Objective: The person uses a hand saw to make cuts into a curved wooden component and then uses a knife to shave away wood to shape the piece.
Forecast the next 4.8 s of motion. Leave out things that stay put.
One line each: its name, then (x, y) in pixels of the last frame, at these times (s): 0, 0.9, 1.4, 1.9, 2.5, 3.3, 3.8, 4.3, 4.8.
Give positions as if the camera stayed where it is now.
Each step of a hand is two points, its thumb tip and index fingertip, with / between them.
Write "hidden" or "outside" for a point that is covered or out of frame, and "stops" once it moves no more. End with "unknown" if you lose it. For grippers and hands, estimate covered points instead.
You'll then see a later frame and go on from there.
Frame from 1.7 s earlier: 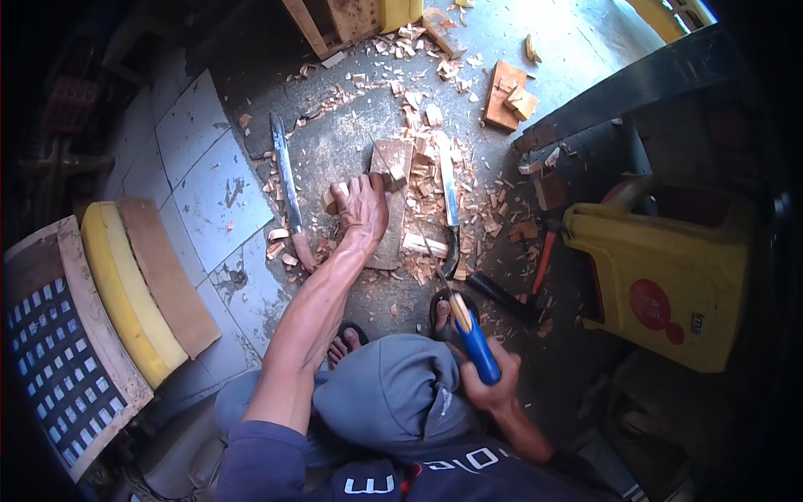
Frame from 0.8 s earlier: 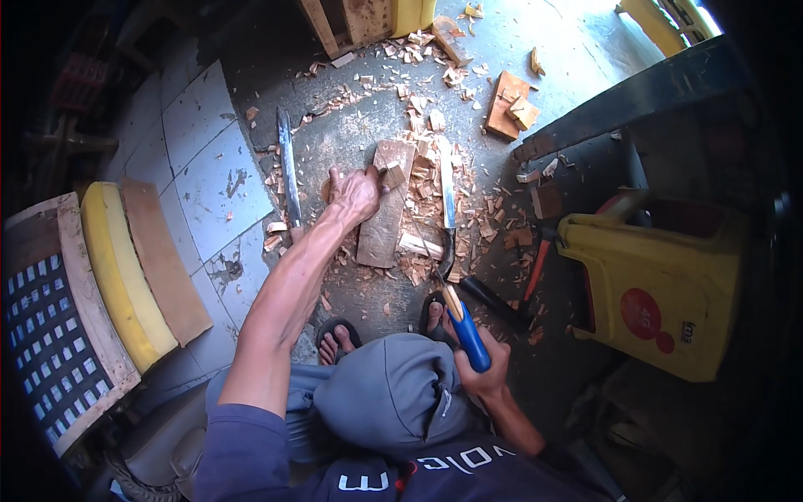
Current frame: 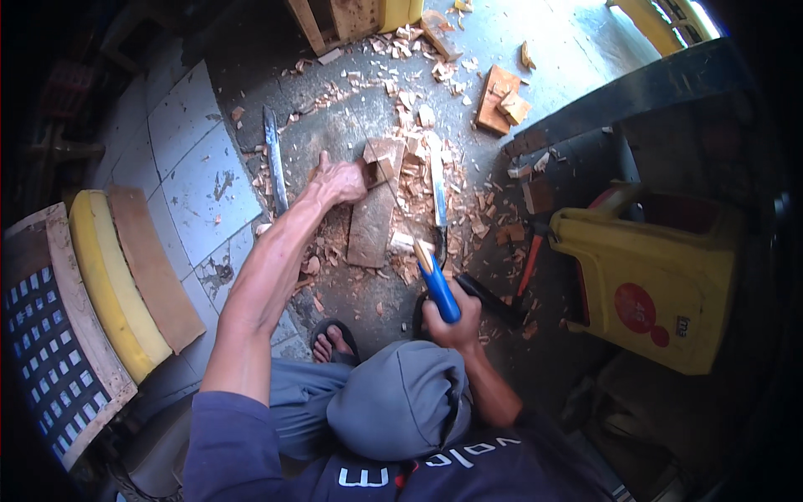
hand saw with blue handle: (406, 220) (407, 227) (398, 205) (409, 223) (412, 222) (395, 190) (423, 238) (400, 203) (408, 194)
left hand: (353, 186)/(347, 192) (361, 166)/(347, 186) (359, 166)/(347, 186) (361, 165)/(347, 184) (361, 167)/(349, 187) (363, 164)/(347, 185) (368, 165)/(354, 183) (364, 164)/(349, 185) (370, 171)/(356, 165)
right hand: (428, 304)/(434, 298) (435, 311)/(442, 308) (426, 287)/(431, 283) (441, 312)/(445, 302) (452, 319)/(455, 313) (427, 274)/(430, 272) (451, 317)/(452, 311) (434, 286)/(438, 281) (439, 277)/(445, 275)

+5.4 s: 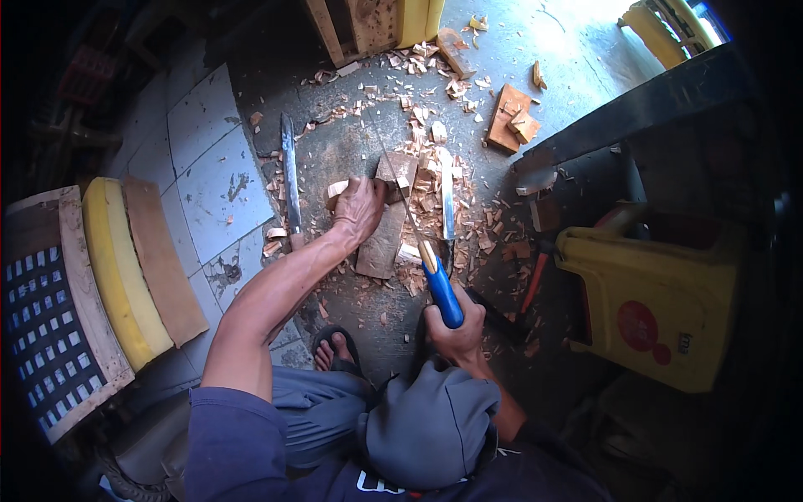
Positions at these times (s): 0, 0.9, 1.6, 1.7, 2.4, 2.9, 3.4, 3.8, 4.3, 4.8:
hand saw with blue handle: (410, 216) (483, 196) stops
curved wooden piece: (364, 193) (380, 223) (377, 236) (376, 236) (383, 236) (390, 235) (387, 231) (385, 228) (383, 238) (375, 254)
knife with black handle: (448, 216) (448, 215) (389, 213) (389, 216) (389, 216) (399, 210) (395, 209) (394, 204) (392, 220) (422, 219)
left hand: (370, 198)/(369, 182) (384, 219)/(388, 203) (395, 238)/(377, 220) (394, 238)/(377, 220) (400, 237)/(383, 220) (402, 231)/(391, 210) (397, 241)/(386, 218) (390, 227)/(386, 208) (385, 245)/(379, 220) (378, 272)/(380, 246)
right hand: (434, 302)/(443, 303) (442, 256)/(462, 231) (397, 248)/(398, 221) (398, 248)/(398, 221) (401, 249)/(401, 219) (410, 250)/(412, 219) (406, 250)/(408, 216) (406, 247)/(409, 212) (409, 247)/(404, 221) (423, 251)/(425, 241)

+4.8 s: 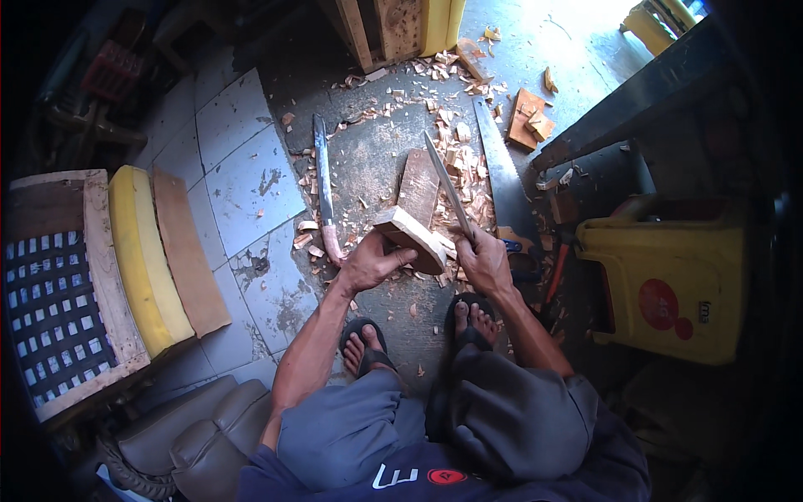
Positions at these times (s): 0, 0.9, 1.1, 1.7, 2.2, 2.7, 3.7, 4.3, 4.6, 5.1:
curved wooden piece: (412, 240) (409, 257) (409, 251) (399, 223) (400, 224) (405, 216) (419, 216) stops
knife with black handle: (457, 206) (454, 201) (451, 202) (415, 206) (409, 210) (410, 199) (427, 197) stops
left hand: (416, 256)/(416, 232) (395, 248)/(427, 238) (401, 254)/(420, 234) (416, 234)/(402, 210) (418, 231)/(401, 216) (421, 226)/(400, 204) (427, 230)/(428, 209) (429, 229)/(415, 210) (429, 232)/(419, 206) (427, 226)/(411, 209)
right hand: (457, 236)/(458, 229) (459, 235)/(451, 222) (454, 234)/(457, 211) (419, 244)/(426, 210) (415, 252)/(422, 215) (420, 248)/(426, 207) (435, 245)/(439, 203) (434, 237)/(441, 198) (434, 235)/(437, 200) (437, 240)/(441, 206)

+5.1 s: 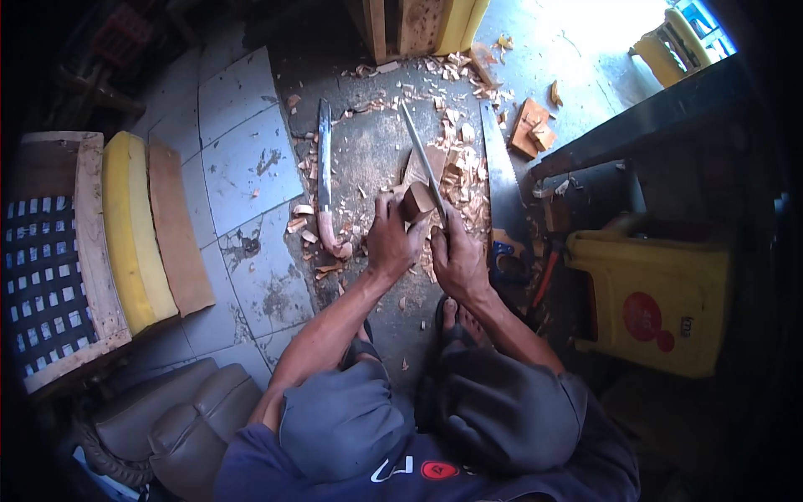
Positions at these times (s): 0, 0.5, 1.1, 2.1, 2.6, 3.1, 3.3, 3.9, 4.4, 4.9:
curved wooden piece: (417, 205) (406, 206) (397, 227) (399, 223) (398, 220) (400, 221) (399, 223) (402, 222) (405, 221) (406, 209)
knife with black handle: (434, 190) (418, 192) (442, 210) (442, 212) (425, 192) (411, 205) (407, 206) (407, 204) (411, 209) (412, 195)
left hand: (424, 220)/(410, 202) (409, 222)/(400, 209) (417, 239)/(401, 216) (416, 245)/(403, 223) (417, 234)/(400, 215) (420, 236)/(405, 219) (422, 236)/(411, 219) (421, 231)/(415, 223) (424, 225)/(419, 214) (419, 225)/(403, 210)
right hand: (435, 234)/(442, 201) (424, 230)/(427, 196) (438, 234)/(444, 218) (441, 236)/(449, 214) (425, 235)/(434, 204) (414, 244)/(422, 213) (412, 243)/(418, 214) (414, 244)/(419, 215) (414, 249)/(421, 212) (418, 239)/(427, 198)

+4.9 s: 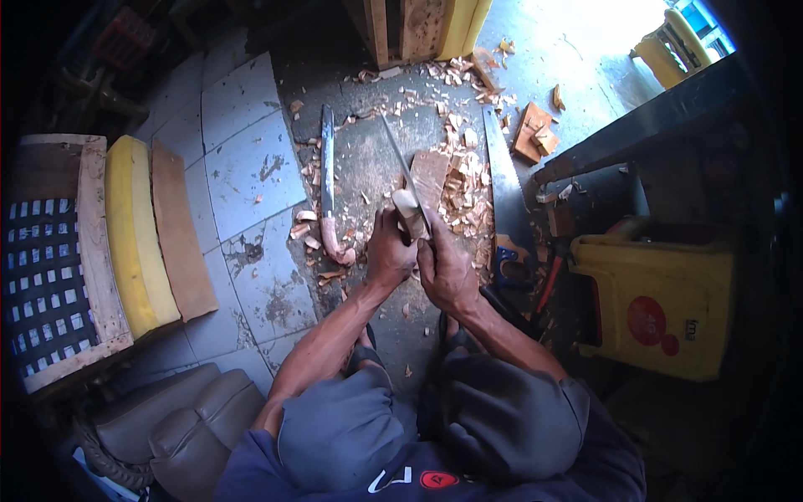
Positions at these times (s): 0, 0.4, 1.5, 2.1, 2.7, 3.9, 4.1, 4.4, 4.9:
curved wooden piece: (410, 215) (414, 210) (413, 212) (394, 227) (401, 232) (406, 226) (402, 227) (407, 221) (419, 212)
knife with black handle: (417, 200) (423, 197) (418, 200) (439, 225) (412, 220) (410, 208) (404, 210) (410, 206) (426, 194)
left hand: (423, 230)/(408, 215) (424, 235)/(416, 215) (422, 228)/(417, 208) (418, 241)/(404, 228) (418, 244)/(411, 228) (415, 245)/(407, 231) (413, 235)/(406, 220) (414, 239)/(411, 222) (428, 232)/(420, 210)
right hand: (423, 244)/(432, 203) (422, 237)/(427, 201) (428, 238)/(432, 202) (436, 236)/(440, 229) (417, 256)/(422, 222) (418, 259)/(425, 220) (413, 257)/(417, 219) (417, 248)/(419, 214) (427, 241)/(434, 201)

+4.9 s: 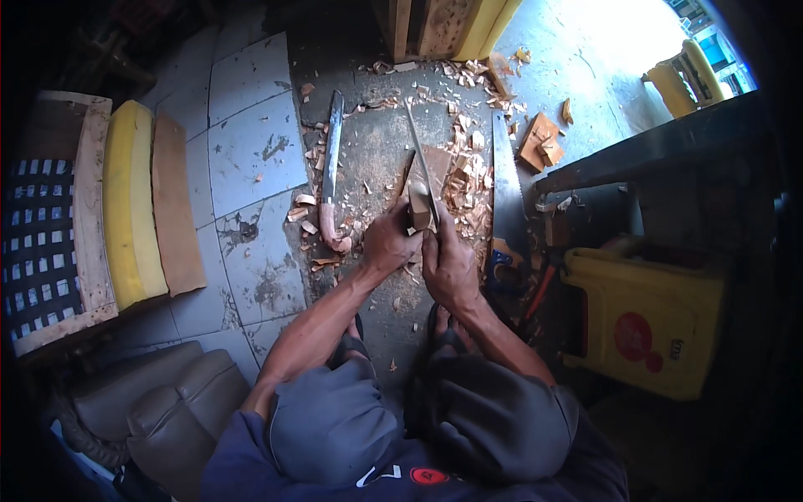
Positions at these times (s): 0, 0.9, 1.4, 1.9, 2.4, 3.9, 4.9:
hand saw with blue handle: (507, 206) (507, 206) (507, 206) (507, 206) (507, 206) (507, 206) (465, 207)
curved wooden piece: (419, 208) (420, 210) (419, 204) (406, 222) (408, 231) (385, 222) (395, 195)
knife with black handle: (429, 191) (436, 203) (434, 194) (431, 224) (425, 222) hidden (557, 239)
left hand: (426, 228)/(420, 206) (428, 229)/(415, 209) (423, 221)/(411, 194) (420, 246)/(411, 222) (410, 261)/(422, 244) (385, 222)/(381, 202) (400, 209)/(393, 183)
right hand: (425, 237)/(437, 198) (435, 242)/(440, 212) (432, 239)/(440, 204) (429, 241)/(424, 220) (414, 250)/(420, 224) (517, 279)/(531, 255) (481, 286)/(497, 257)

